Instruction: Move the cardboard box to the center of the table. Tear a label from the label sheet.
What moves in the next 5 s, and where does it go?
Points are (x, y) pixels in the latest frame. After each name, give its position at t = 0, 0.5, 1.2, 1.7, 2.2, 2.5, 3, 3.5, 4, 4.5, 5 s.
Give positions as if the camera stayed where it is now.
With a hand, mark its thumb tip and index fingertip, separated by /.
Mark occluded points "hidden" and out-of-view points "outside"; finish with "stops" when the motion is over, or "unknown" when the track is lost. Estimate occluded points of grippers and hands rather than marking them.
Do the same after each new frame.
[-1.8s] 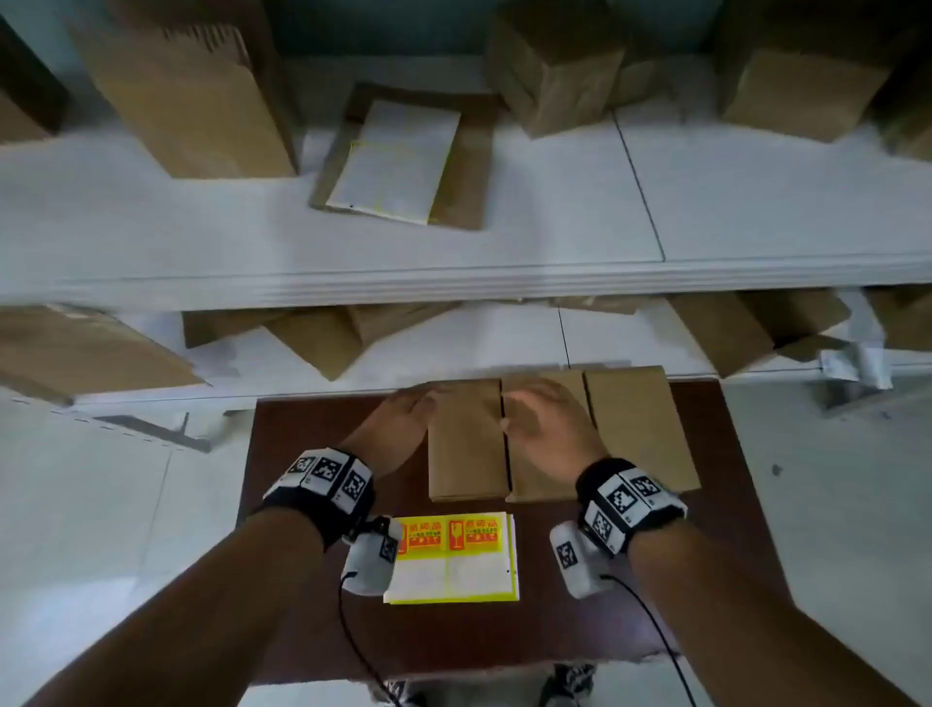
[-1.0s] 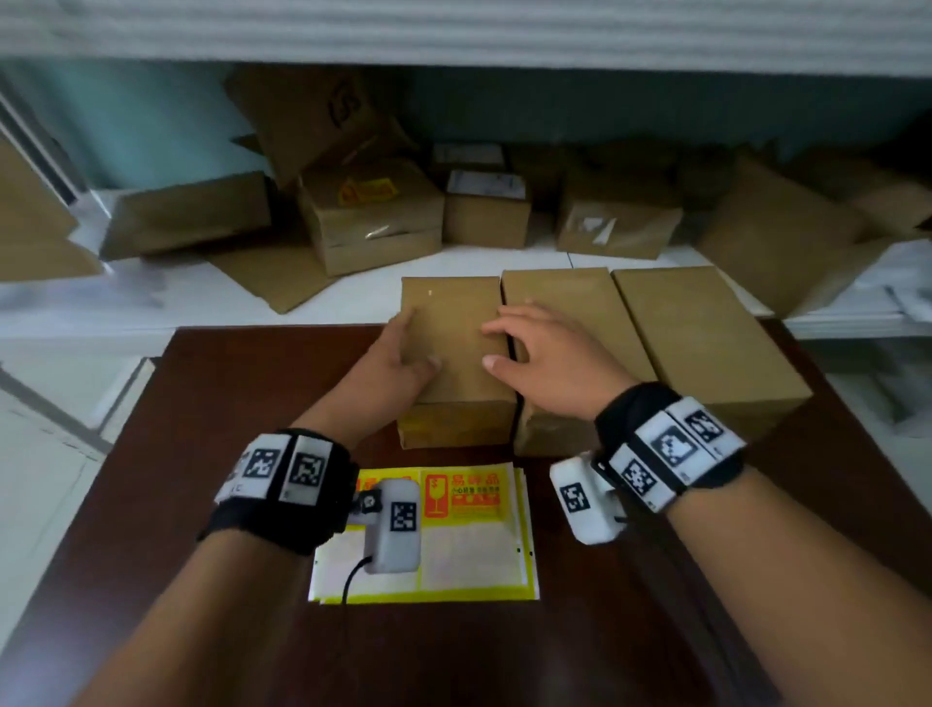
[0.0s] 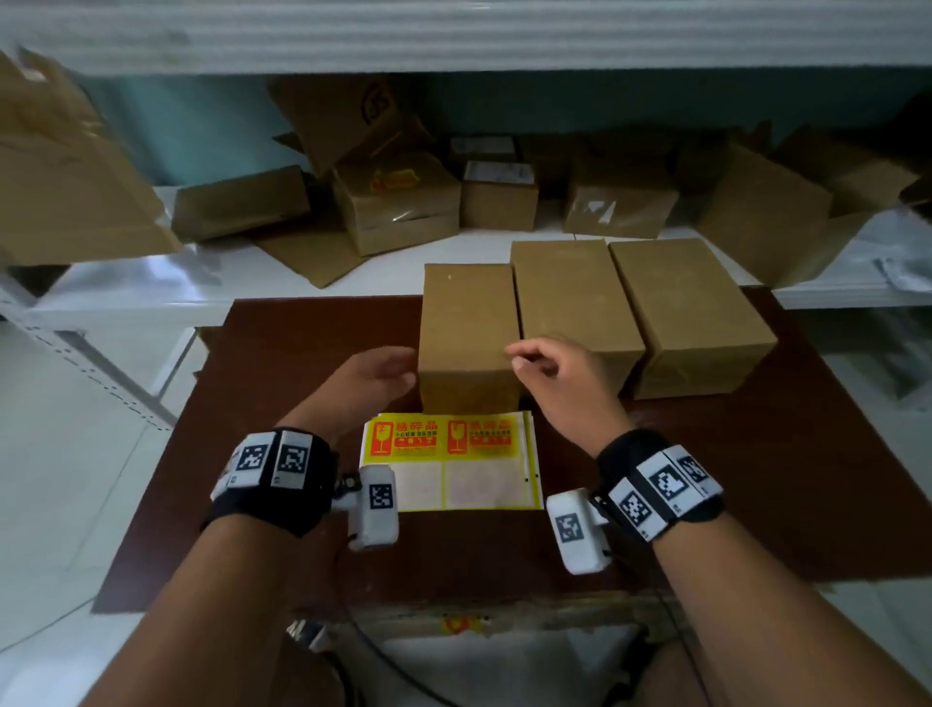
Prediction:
small brown cardboard box: (469, 335) (468, 343) (459, 340) (460, 338) (487, 403) (460, 449) (463, 472) (458, 449) (496, 480) (496, 489) (496, 489)
partly used label sheet: (447, 461) (446, 462) (447, 472) (457, 479) (372, 383) (426, 311) (494, 342) (533, 295) (525, 292) (518, 295) (590, 272)
stack of yellow label sheets: (533, 464) (534, 465) (531, 477) (447, 540) (431, 424) (474, 355) (522, 395) (545, 351) (542, 345) (531, 351) (501, 312)
yellow and red fragile label: (405, 436) (408, 437) (418, 441) (423, 456) (299, 363) (368, 311) (442, 322) (486, 282) (472, 275) (468, 280) (542, 262)
left hand: (413, 375)/(423, 356) (400, 454)/(381, 407) (406, 463)/(403, 419) (414, 478)/(409, 452) (327, 397)/(320, 374) (384, 340)/(389, 320) (449, 353)/(447, 327) (433, 352)/(415, 300) (454, 413)/(476, 359) (432, 323)/(429, 295) (466, 310)/(480, 299)
right hand: (520, 358)/(504, 352) (506, 390)/(497, 352) (484, 377)/(474, 332) (486, 384)/(475, 343) (490, 404)/(485, 391) (489, 461)/(489, 449) (549, 321)/(580, 286) (589, 310)/(585, 296) (582, 309)/(577, 291) (578, 309)/(570, 296) (650, 286)/(644, 282)

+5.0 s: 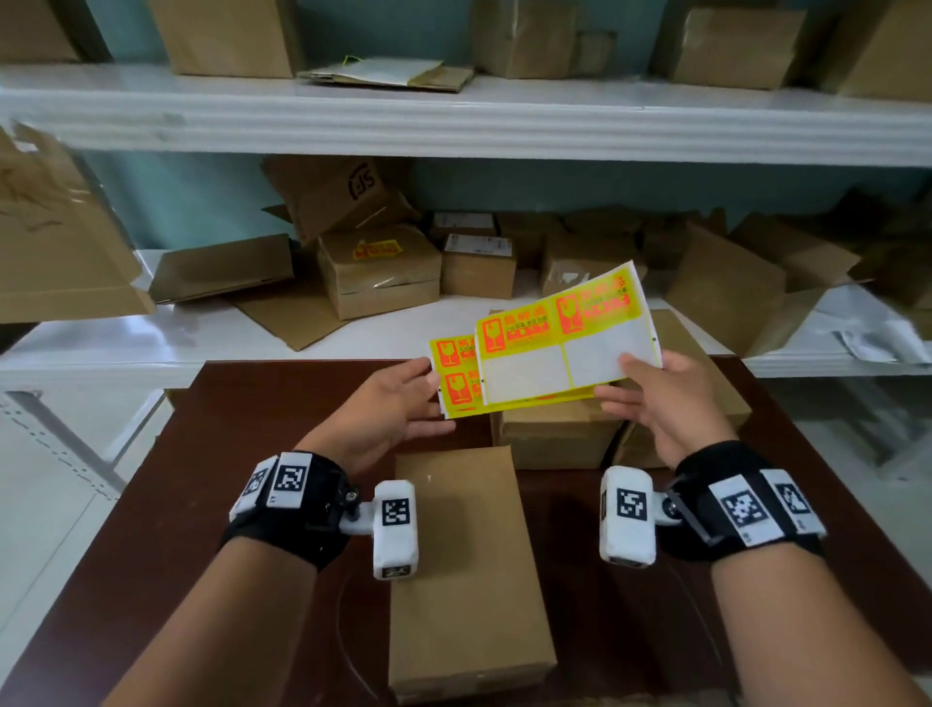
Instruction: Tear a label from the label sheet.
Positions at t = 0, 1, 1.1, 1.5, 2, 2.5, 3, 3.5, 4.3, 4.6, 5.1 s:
partly used label sheet: (564, 340) (486, 382) (482, 387) (464, 416) (469, 435) (474, 439) (475, 441) stops
stack of yellow label sheets: (473, 379) (540, 363) (516, 367) stops
yellow and red fragile label: (517, 329) (437, 353) (434, 357) (444, 357) (447, 377) (453, 381) (455, 386) (457, 389) (456, 390) (458, 392) (464, 393)
left hand: (440, 376)/(456, 365) (408, 382)/(416, 372) (415, 382)/(412, 377) (438, 383)/(447, 383) (445, 401)/(449, 402) (443, 396)/(454, 399) (444, 400)/(456, 402) (446, 395)/(455, 399) (448, 396)/(458, 402) (448, 397)/(458, 405) (457, 389)/(460, 402)
right hand: (622, 355)/(617, 350) (543, 343)/(549, 320) (523, 344)/(523, 324) (450, 388)/(445, 378) (454, 398)/(455, 390) (454, 399)/(459, 392) (444, 398)/(461, 398) (451, 401)/(463, 396) (455, 399)/(459, 402) stops

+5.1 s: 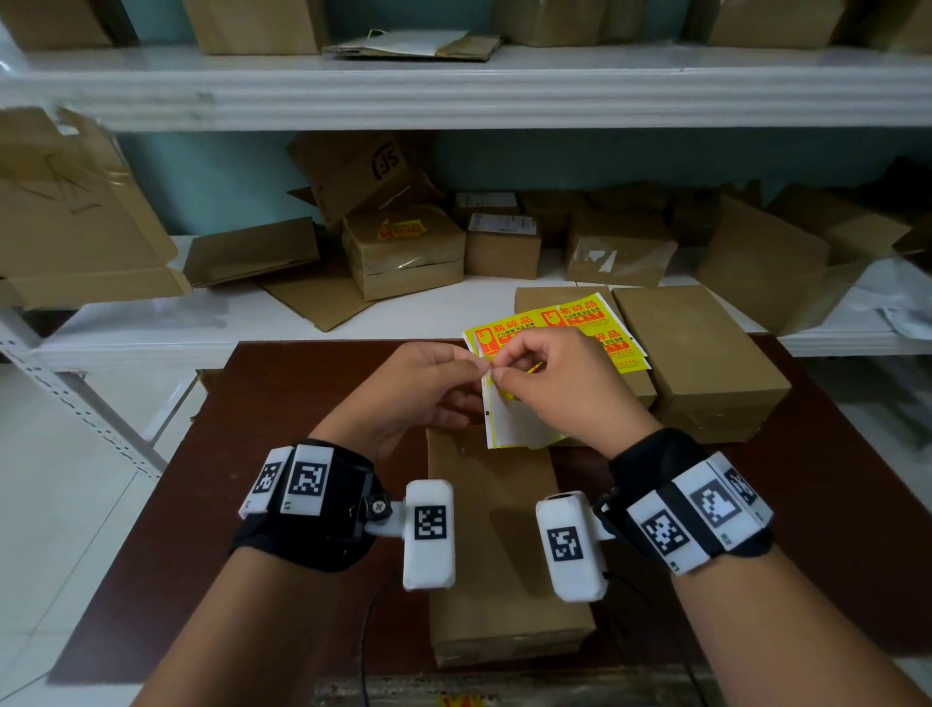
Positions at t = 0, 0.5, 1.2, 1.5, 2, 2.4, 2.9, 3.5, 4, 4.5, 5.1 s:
right hand: (494, 370)/(494, 375) (482, 368)/(494, 380) (498, 370)/(496, 380) (497, 371)/(500, 383) (508, 368)/(506, 378) (503, 366)/(502, 377) (500, 365)/(503, 376) (510, 360)/(511, 370) (520, 359)/(511, 356) (525, 365)/(507, 360) (516, 365)/(498, 352)

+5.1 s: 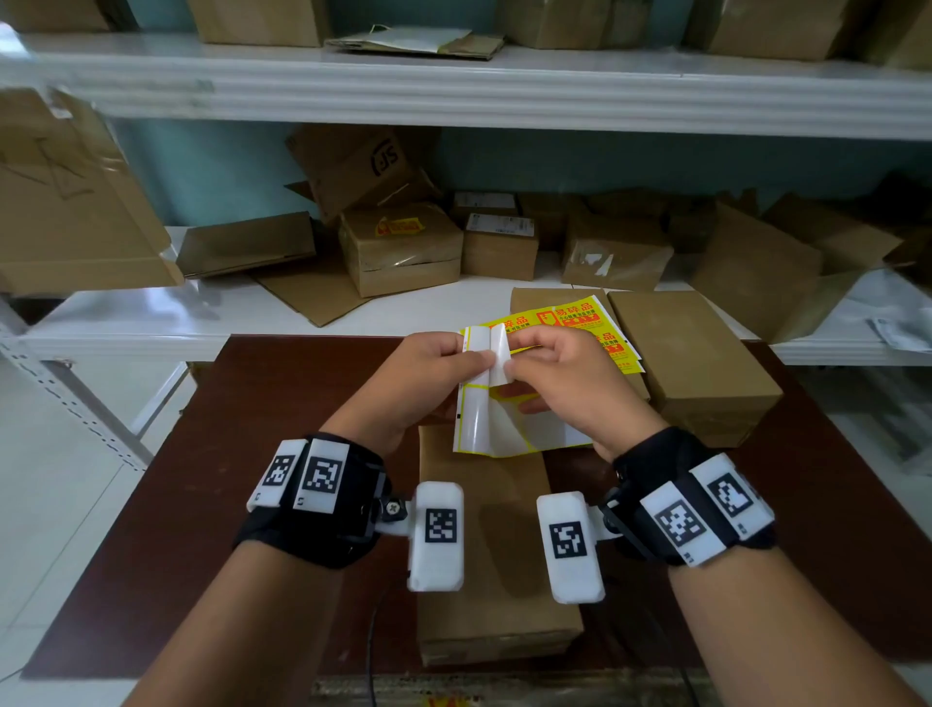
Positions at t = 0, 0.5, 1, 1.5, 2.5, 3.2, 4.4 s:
partly used label sheet: (502, 404) (501, 406) (493, 398) (489, 399) (487, 395) (500, 392) (414, 326)
yellow and red fragile label: (499, 354) (503, 356) (513, 353) (510, 353) (515, 352) (525, 350) (547, 336)
left hand: (489, 355)/(485, 375) (491, 359)/(490, 366) (480, 349)/(477, 365) (484, 361)/(494, 373) (455, 357)/(470, 361) (449, 354)/(463, 352) (365, 314)/(372, 302)
right hand: (511, 364)/(493, 350) (498, 354)/(498, 358) (521, 354)/(515, 359) (516, 351)/(511, 356) (527, 352)/(527, 359) (541, 356)/(533, 355) (561, 337)/(557, 330)

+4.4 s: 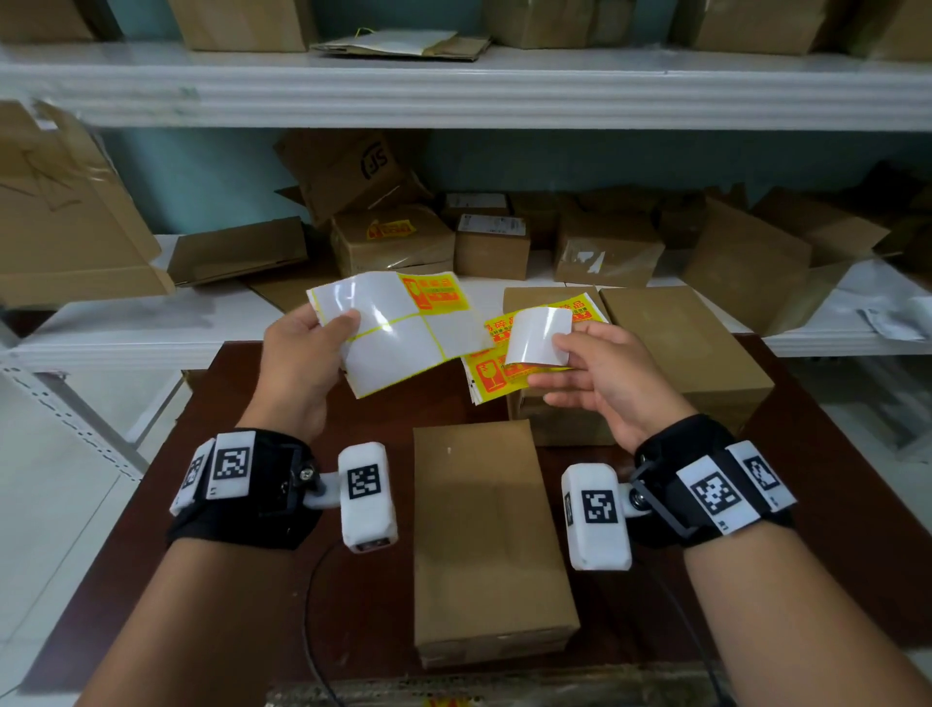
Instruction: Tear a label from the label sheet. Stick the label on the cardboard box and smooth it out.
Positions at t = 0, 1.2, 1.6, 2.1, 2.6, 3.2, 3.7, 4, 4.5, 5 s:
partly used label sheet: (400, 329) (377, 391) (418, 387) stops
yellow and red fragile label: (539, 335) (524, 347) (521, 346) (482, 341) (466, 339) (476, 359) (474, 392) (475, 421) (475, 442) (477, 449)
left hand: (356, 317)/(363, 305) (324, 381)/(318, 376) (375, 324)/(392, 321) (470, 359)/(485, 364) (480, 365)/(453, 361) (444, 344)/(453, 364) (433, 378)/(426, 378) (433, 400)/(424, 417) (436, 417)/(416, 441) (436, 429)/(425, 443)
right hand: (552, 335)/(548, 328) (534, 347)/(529, 339) (532, 346)/(522, 352) (497, 359)/(488, 373) (478, 370)/(457, 356) (513, 353)/(518, 338) (510, 379)/(512, 368) (504, 401)/(507, 391) (504, 429)/(504, 412) (504, 439)/(522, 413)

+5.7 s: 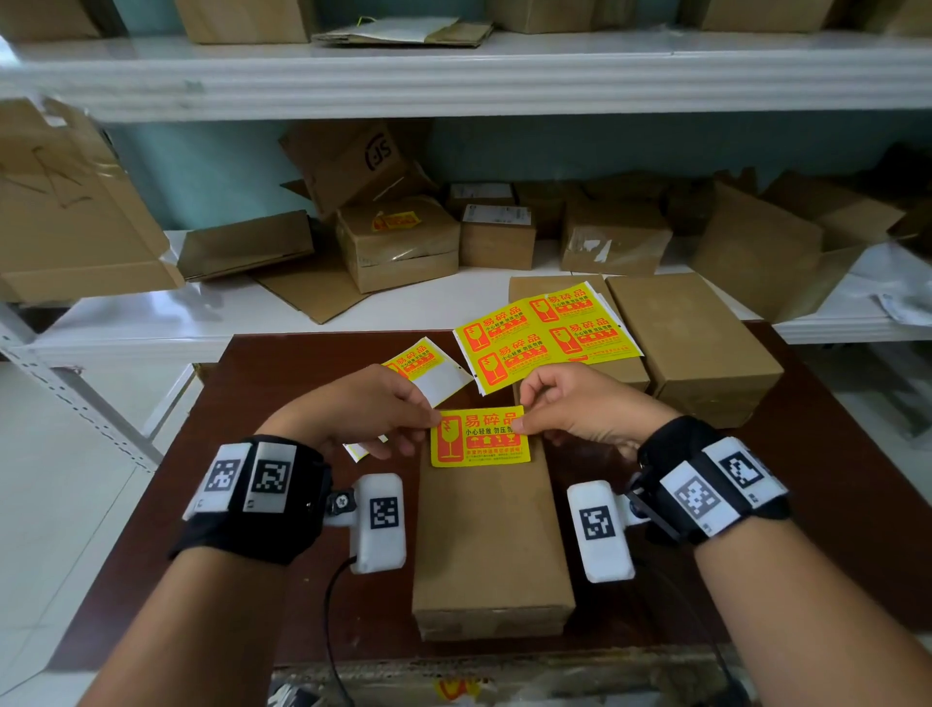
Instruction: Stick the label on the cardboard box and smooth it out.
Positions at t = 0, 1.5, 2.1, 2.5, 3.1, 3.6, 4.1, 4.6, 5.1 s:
small brown cardboard box: (491, 519) (491, 519) (491, 519) (481, 515) (444, 382) (441, 338) (488, 351) (474, 355) (464, 349)
yellow and red fragile label: (481, 436) (480, 438) (481, 441) (481, 442) (450, 324) (438, 301) (481, 308) (475, 310) (461, 303)
left hand: (441, 416)/(429, 430) (441, 414)/(430, 431) (444, 423)/(410, 417) (442, 430)/(427, 459) (414, 334)/(435, 316) (443, 306)/(408, 279) (419, 295)/(431, 285) (458, 310)/(409, 274) (452, 339)/(394, 261)
right hand: (509, 428)/(521, 408) (512, 437)/(520, 407) (508, 441)/(521, 407) (528, 387)/(544, 423) (536, 299)/(516, 304) (475, 300)/(495, 259) (467, 319)/(513, 278) (490, 319)/(508, 292) (519, 297)/(512, 287)

